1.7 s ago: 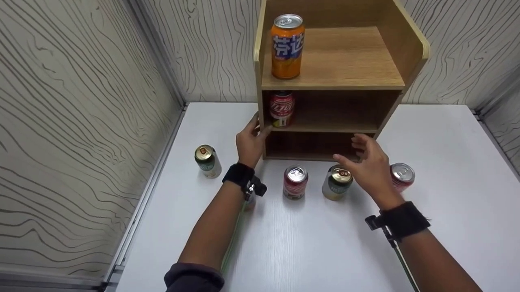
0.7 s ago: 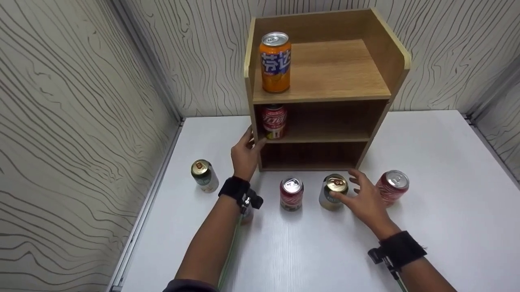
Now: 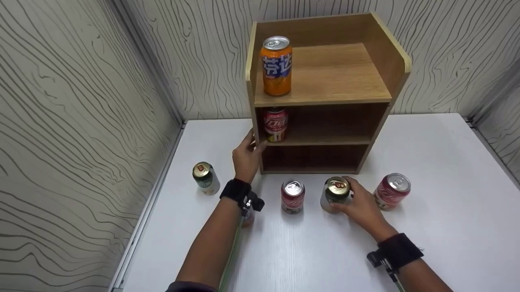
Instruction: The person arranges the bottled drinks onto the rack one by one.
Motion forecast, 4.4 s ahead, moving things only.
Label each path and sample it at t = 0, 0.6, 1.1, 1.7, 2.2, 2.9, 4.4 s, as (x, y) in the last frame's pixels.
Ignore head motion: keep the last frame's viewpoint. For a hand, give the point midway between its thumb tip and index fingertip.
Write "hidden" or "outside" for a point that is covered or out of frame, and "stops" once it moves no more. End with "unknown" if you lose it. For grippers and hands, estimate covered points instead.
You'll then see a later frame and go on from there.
green can with gold top: (336, 195) (335, 195) (328, 190) (315, 171) (303, 164) (284, 159) (276, 158)
right hand: (343, 198) (342, 200) (334, 194) (322, 175) (310, 168) (290, 166) (284, 161)

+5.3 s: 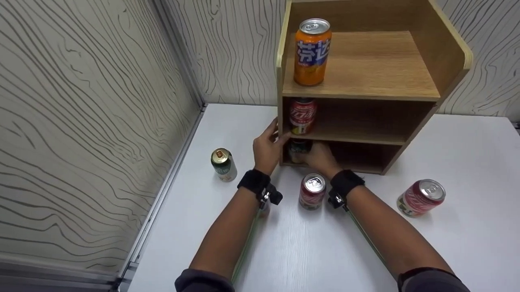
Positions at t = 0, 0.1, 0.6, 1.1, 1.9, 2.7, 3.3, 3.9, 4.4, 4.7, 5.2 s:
right hand: (305, 154) (305, 155) (308, 157) (315, 159) (324, 161) (325, 167) (322, 179) (321, 190) (320, 192) stops

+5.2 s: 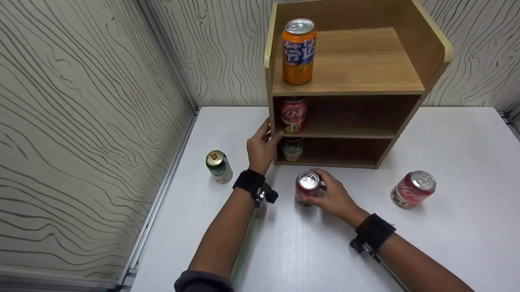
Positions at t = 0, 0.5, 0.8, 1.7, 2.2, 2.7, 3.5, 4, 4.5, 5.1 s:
red Coca-Cola can: (307, 188) (307, 189) (307, 188) (310, 187) (312, 187) (314, 182) (317, 173) (319, 164) (322, 158) (326, 150)
right hand: (312, 191) (311, 192) (312, 192) (314, 191) (316, 189) (318, 184) (322, 175) (325, 166) (329, 161) (332, 152)

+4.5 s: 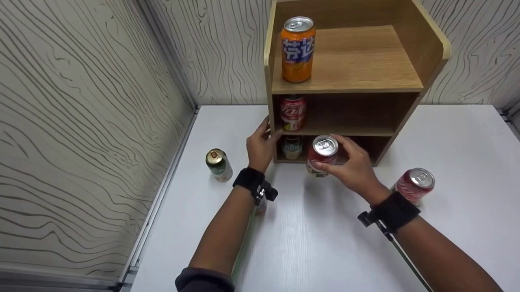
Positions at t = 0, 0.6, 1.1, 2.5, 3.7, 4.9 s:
red Coca-Cola can: (322, 156) (325, 148) (332, 136) (338, 115) (332, 112) (330, 112)
right hand: (328, 159) (331, 150) (339, 135) (346, 110) (339, 103) (337, 104)

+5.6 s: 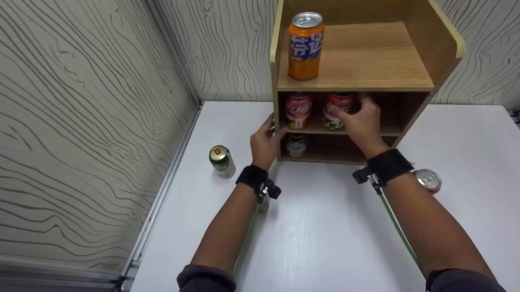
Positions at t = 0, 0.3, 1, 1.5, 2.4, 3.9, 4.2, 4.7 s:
right hand: (345, 105) (345, 105) (350, 110) (357, 113) (397, 125) (436, 174) (436, 177) (435, 183)

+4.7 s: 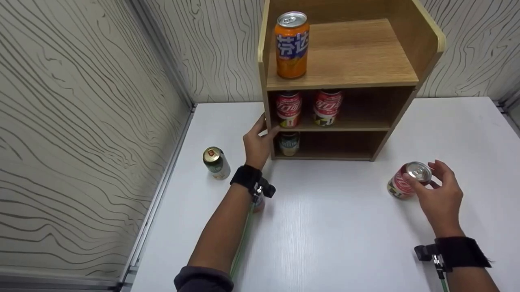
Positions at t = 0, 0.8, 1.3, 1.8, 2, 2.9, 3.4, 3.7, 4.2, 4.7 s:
red Coca-Cola can: (409, 180) (410, 178) (411, 178) (416, 177) (418, 178) (421, 168) (418, 161) (414, 154) (400, 146) (390, 138)
right hand: (425, 175) (417, 180) (416, 181) (419, 179) (421, 179) (428, 166) (430, 157) (427, 150) (415, 141) (408, 131)

